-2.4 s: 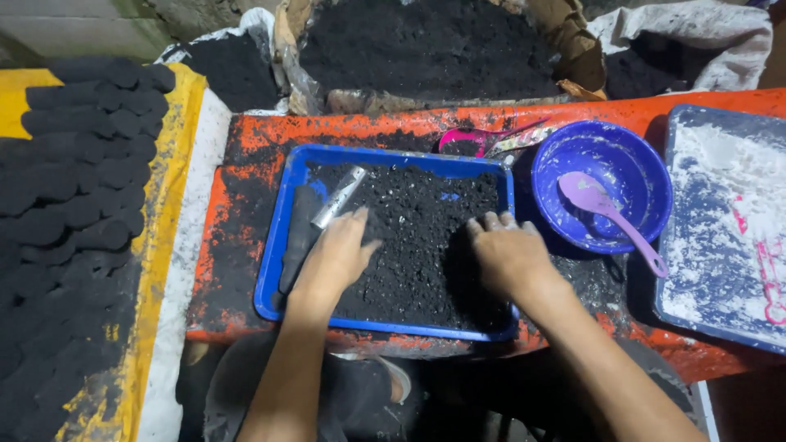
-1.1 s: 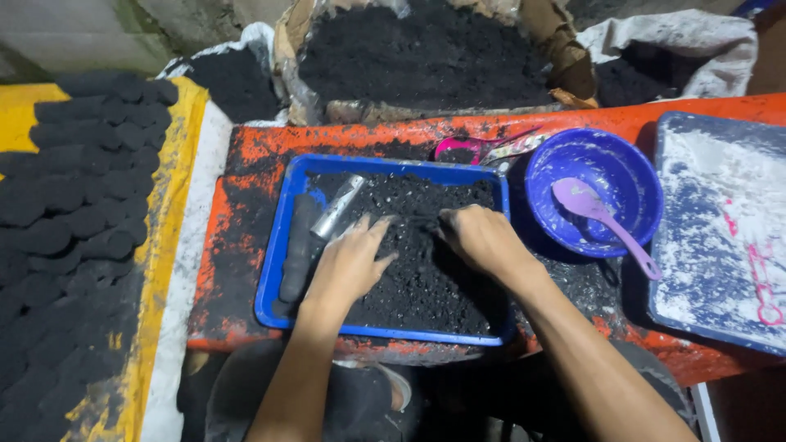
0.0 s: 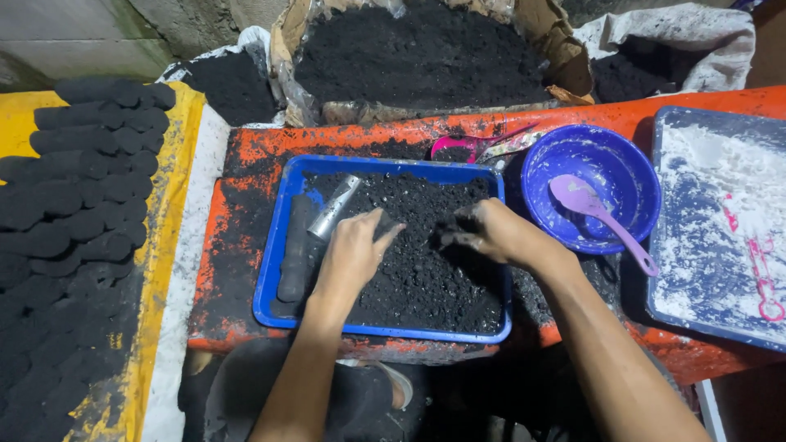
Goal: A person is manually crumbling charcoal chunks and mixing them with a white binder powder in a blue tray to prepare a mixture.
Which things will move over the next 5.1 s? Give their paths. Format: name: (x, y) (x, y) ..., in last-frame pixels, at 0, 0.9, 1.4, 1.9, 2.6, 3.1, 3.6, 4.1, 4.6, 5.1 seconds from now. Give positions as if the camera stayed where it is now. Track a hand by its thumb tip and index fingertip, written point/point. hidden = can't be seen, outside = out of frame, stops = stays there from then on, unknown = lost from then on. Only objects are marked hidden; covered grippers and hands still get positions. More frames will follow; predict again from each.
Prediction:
left hand: (397, 228)/(382, 216) (391, 235)/(370, 201) (382, 256)/(377, 215) (401, 264)/(408, 242) (384, 237)/(377, 219) (378, 244)/(374, 223) (381, 251)/(377, 212) (379, 252)/(376, 226) (384, 227)/(370, 239) (395, 231)/(366, 230)
right hand: (451, 246)/(455, 226) (445, 276)/(431, 267) (428, 238)/(424, 225) (472, 282)/(472, 271) (429, 250)/(431, 246) (426, 231)/(428, 229) (438, 275)/(397, 207) (428, 241)/(431, 236) (419, 271)/(407, 246) (436, 245)/(445, 237)

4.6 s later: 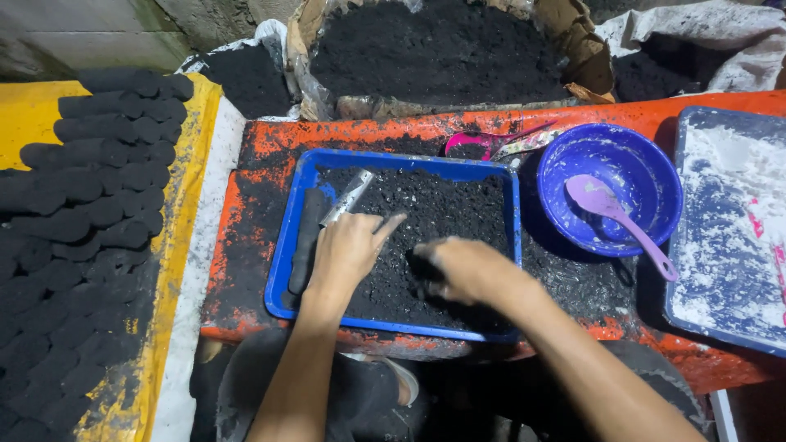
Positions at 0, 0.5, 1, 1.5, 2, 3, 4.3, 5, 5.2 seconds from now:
left hand: (398, 221)/(383, 234) (408, 225)/(380, 224) (396, 236)/(388, 222) (398, 215)/(381, 204) (389, 238)/(383, 222) (396, 233)/(384, 223) (401, 253)/(380, 225) (398, 249)/(381, 225) (401, 246)/(388, 224)
right hand: (432, 267)/(420, 242) (448, 242)/(458, 234) (439, 230)/(443, 225) (425, 247)/(404, 221) (438, 232)/(447, 223) (434, 259)/(416, 209) (440, 249)/(431, 212) (428, 233)/(424, 219) (416, 238)/(412, 234)

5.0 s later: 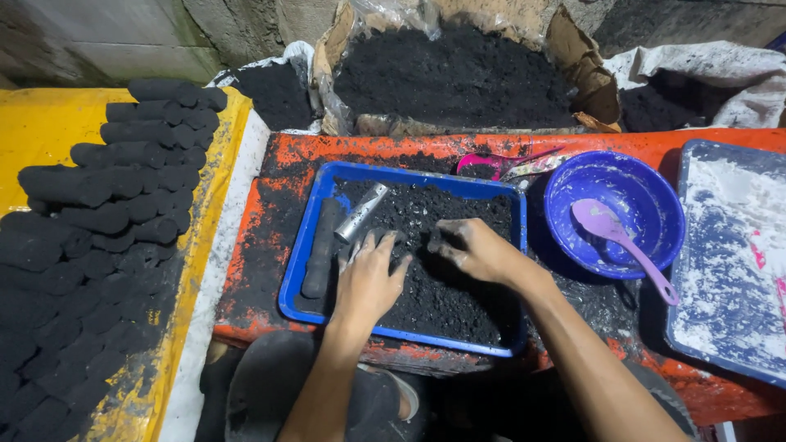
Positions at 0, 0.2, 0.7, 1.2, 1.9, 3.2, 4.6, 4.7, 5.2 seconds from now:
left hand: (410, 258)/(394, 235) (412, 256)/(401, 235) (411, 259)/(401, 233) (403, 276)/(400, 239) (401, 254)/(388, 237) (396, 269)/(390, 243) (402, 260)/(394, 243) (404, 258)/(392, 244) (398, 249)/(394, 232)
right hand: (438, 245)/(434, 232) (427, 249)/(422, 245) (440, 253)/(434, 235) (427, 269)/(418, 223) (418, 257)/(410, 222) (434, 247)/(426, 218) (436, 242)/(428, 210) (436, 246)/(440, 216) (465, 255)/(445, 203)

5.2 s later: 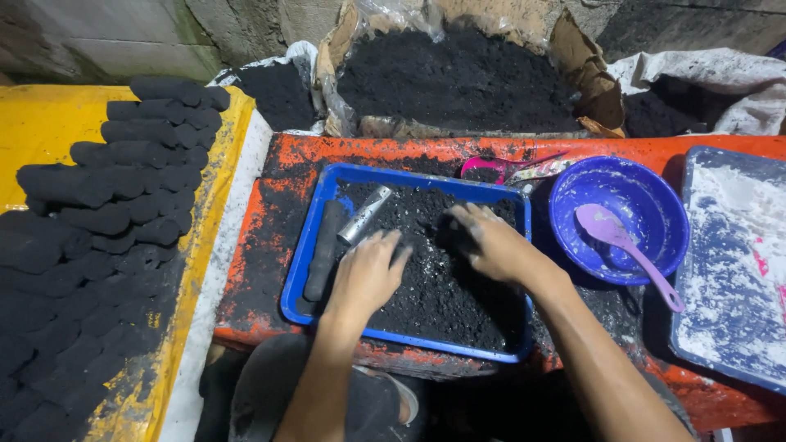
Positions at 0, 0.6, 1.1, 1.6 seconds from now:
left hand: (406, 253)/(400, 235) (391, 278)/(389, 246) (406, 248)/(386, 246) (406, 255)/(396, 237)
right hand: (471, 259)/(452, 207) (437, 271)/(423, 253) (438, 246)/(442, 244) (449, 240)/(449, 214)

